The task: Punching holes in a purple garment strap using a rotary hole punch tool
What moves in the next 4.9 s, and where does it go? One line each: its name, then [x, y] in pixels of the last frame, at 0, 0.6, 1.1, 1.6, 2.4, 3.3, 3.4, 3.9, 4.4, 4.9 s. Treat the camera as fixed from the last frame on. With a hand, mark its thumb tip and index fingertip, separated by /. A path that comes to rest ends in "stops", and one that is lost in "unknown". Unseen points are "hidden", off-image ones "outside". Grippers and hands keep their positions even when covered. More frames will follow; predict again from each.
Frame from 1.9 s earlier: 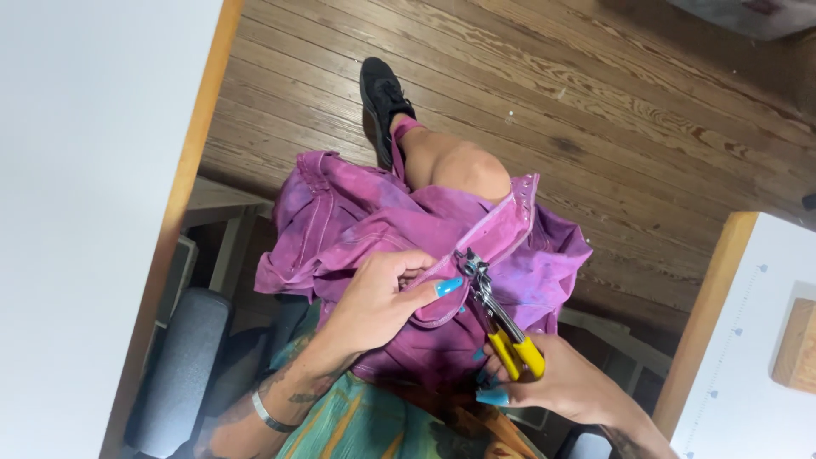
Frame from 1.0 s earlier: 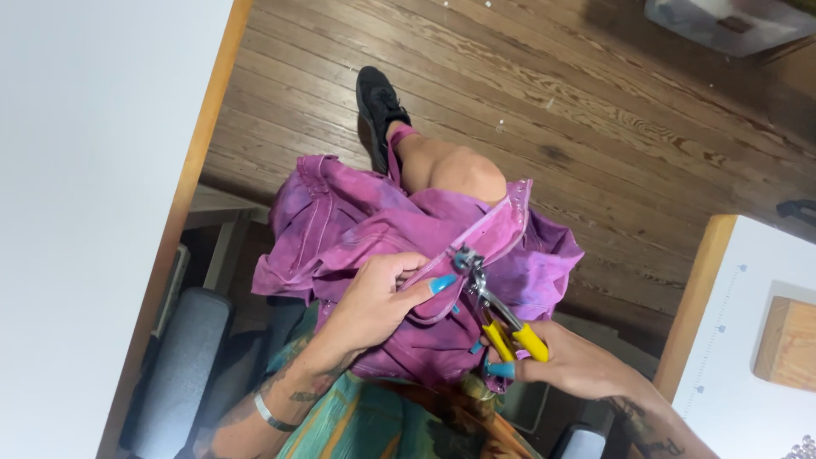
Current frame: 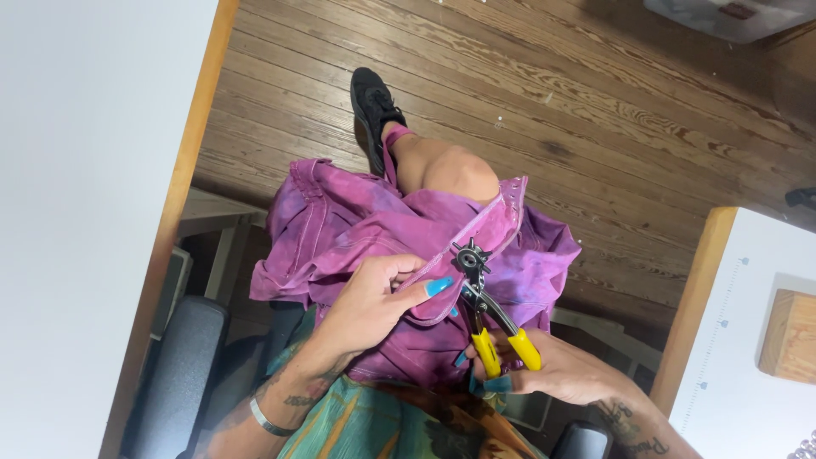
rotary hole punch with yellow handles: [487, 309] [485, 314] [479, 329] [494, 323] [490, 348] [485, 333] [484, 328] [486, 333] [481, 333] [479, 349]
purple tie-dye garment: [414, 261] [414, 261] [412, 262] [416, 264] [440, 269] [427, 271] [426, 270] [427, 272] [425, 272] [420, 273]
left hand: [446, 281]/[418, 300] [447, 282]/[414, 303] [450, 296]/[423, 310] [462, 305]/[442, 309] [475, 312]/[426, 310] [447, 300]/[411, 318] [444, 300]/[422, 319] [448, 302]/[426, 322] [446, 305]/[424, 324] [450, 312]/[410, 324]
right hand: [502, 391]/[480, 374] [502, 388]/[481, 372] [460, 381]/[479, 381] [461, 378]/[475, 378] [481, 412]/[454, 381] [477, 395]/[474, 398] [475, 400]/[450, 371] [483, 400]/[478, 402] [472, 397]/[478, 400] [447, 411]/[469, 408]

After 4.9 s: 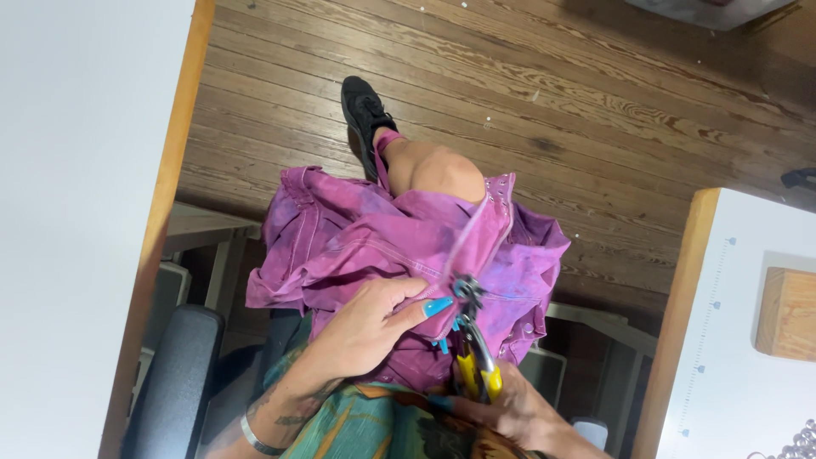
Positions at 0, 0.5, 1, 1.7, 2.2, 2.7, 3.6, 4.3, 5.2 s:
rotary hole punch with yellow handles: [473, 339] [471, 330] [509, 322] [492, 320] [492, 321] [490, 322] [486, 326] [481, 339] [463, 325]
purple tie-dye garment: [407, 264] [420, 260] [437, 261] [436, 264] [433, 263] [432, 264] [428, 266] [424, 264] [409, 259]
left hand: [439, 301]/[400, 315] [440, 289]/[421, 309] [451, 291]/[450, 282] [456, 305]/[429, 307] [454, 308]/[431, 308] [454, 307]/[437, 306] [453, 320]/[438, 311] [437, 293]/[446, 279] [423, 291]/[421, 300]
right hand: [444, 402]/[466, 398] [445, 383]/[457, 386] [487, 405]/[464, 361] [471, 391]/[457, 375] [473, 391]/[457, 372] [473, 394]/[455, 371] [435, 365]/[448, 365] [462, 395]/[443, 368] [450, 379]/[434, 379]

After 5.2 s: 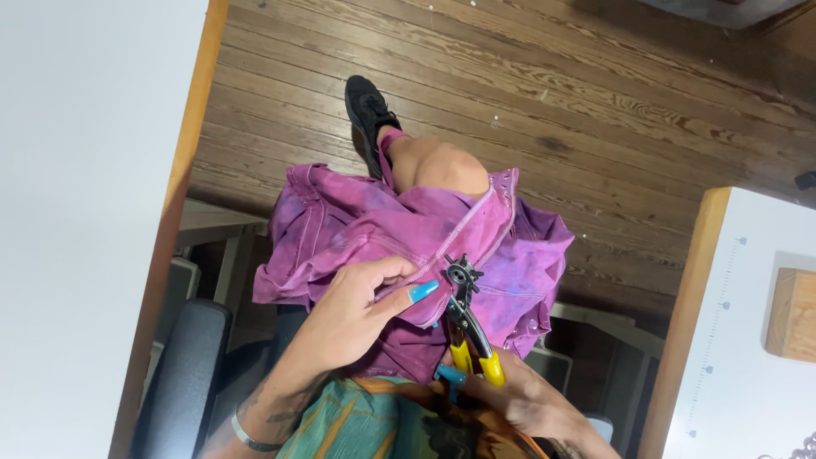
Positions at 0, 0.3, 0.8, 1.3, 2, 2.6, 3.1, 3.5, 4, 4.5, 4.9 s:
rotary hole punch with yellow handles: [465, 323] [460, 320] [459, 321] [458, 322] [462, 325] [456, 335] [475, 341] [474, 345] [486, 331] [489, 338] [486, 338]
purple tie-dye garment: [412, 255] [411, 255] [410, 254] [411, 254] [410, 255] [412, 265] [405, 268] [414, 264] [427, 264] stops
left hand: [425, 287]/[423, 296] [418, 286]/[412, 300] [418, 284]/[418, 292] [421, 284]/[417, 300] [409, 280]/[415, 288] [469, 322]/[457, 318] [469, 337]/[451, 334] [484, 333]/[442, 334] [444, 329]/[421, 324] [431, 320]/[402, 320] [426, 344]/[413, 313]
right hand: [451, 375]/[436, 376] [447, 382]/[435, 371] [445, 384]/[423, 370] [442, 380]/[429, 380] [434, 385]/[468, 383] [437, 365]/[442, 362] [429, 381]/[461, 381] [421, 380]/[421, 371] [468, 407]/[449, 358] [481, 418]/[456, 380] [475, 420]/[451, 381]

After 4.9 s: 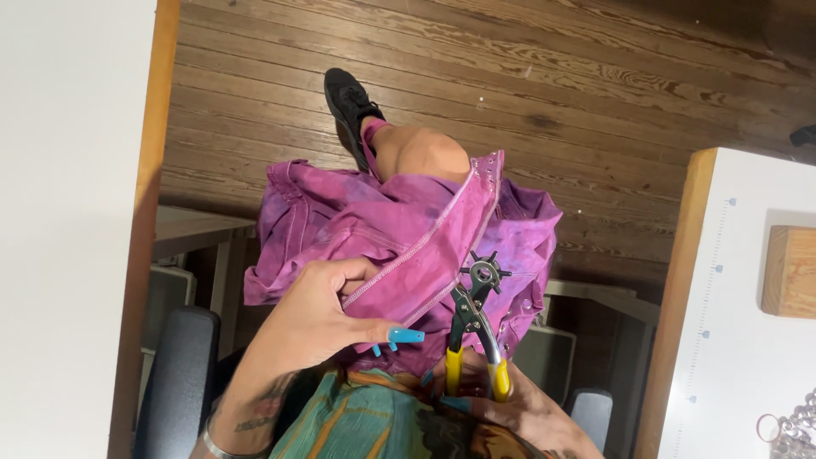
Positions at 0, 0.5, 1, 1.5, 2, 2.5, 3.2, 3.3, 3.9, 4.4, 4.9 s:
rotary hole punch with yellow handles: [474, 321] [463, 328] [461, 330] [458, 332] [454, 332] [456, 329] [460, 326] [459, 326] [468, 343] [462, 342] [460, 343]
left hand: [409, 332]/[396, 303] [404, 334]/[395, 302] [409, 334]/[401, 301] [406, 336]/[395, 305] [404, 337]/[398, 307] [404, 340]/[384, 314] [413, 318]/[377, 322] [416, 322]/[350, 324] [406, 327]/[391, 319] [411, 326]/[396, 316] [418, 324]/[364, 326]
right hand: [467, 404]/[442, 368] [457, 402]/[447, 355] [441, 397]/[439, 387] [449, 405]/[440, 383] [443, 403]/[434, 385] [425, 391]/[441, 390] [421, 373]/[445, 388] [421, 375]/[438, 384] [467, 400]/[436, 385] [456, 403]/[436, 378] [465, 408]/[452, 370]

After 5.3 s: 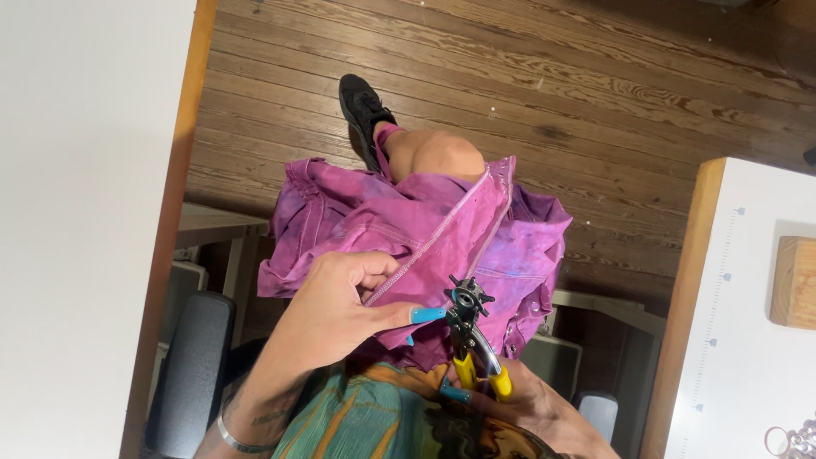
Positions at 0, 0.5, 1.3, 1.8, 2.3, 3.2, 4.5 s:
rotary hole punch with yellow handles: [472, 338] [472, 335] [470, 339] [469, 338] [460, 337] [489, 330] [480, 333]
left hand: [437, 313]/[377, 310] [430, 312]/[405, 313] [432, 314]/[413, 308] [433, 312]/[400, 313] [440, 318]/[424, 308] [487, 352]/[427, 322] [488, 333]/[483, 311]
right hand: [475, 399]/[465, 367] [466, 394]/[441, 374] [458, 391]/[432, 380] [460, 387]/[437, 381] [435, 384]/[448, 385] [462, 374]/[463, 384] [452, 384]/[457, 363]

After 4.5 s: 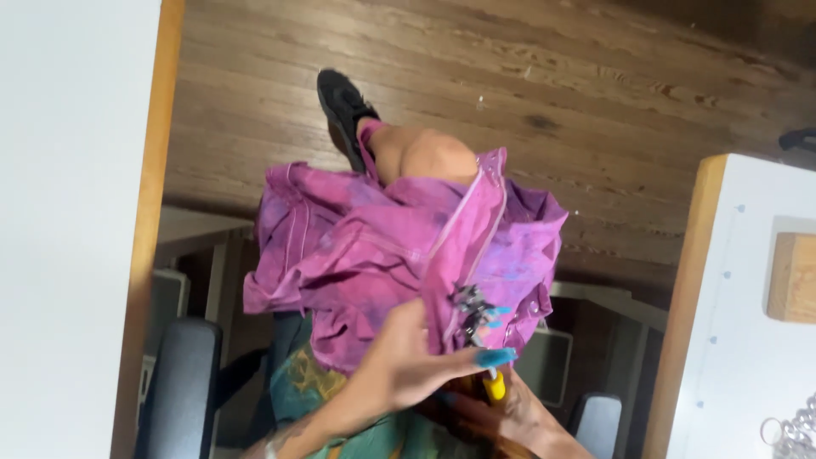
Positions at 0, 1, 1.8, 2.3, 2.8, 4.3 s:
rotary hole punch with yellow handles: [481, 342] [461, 337] [429, 328] [432, 331] stops
purple tie-dye garment: [407, 259] [429, 254] [423, 251] [414, 253] [410, 256] [411, 266]
left hand: [497, 356]/[488, 328] [403, 332]/[394, 295] [393, 333]/[372, 315] [377, 320]/[384, 321] [368, 322]/[368, 338] [375, 317]/[389, 341]
right hand: [454, 397]/[457, 374] [479, 404]/[464, 366] [450, 391]/[430, 360] [458, 394]/[433, 358] [450, 393]/[426, 368] [451, 410]/[416, 382]

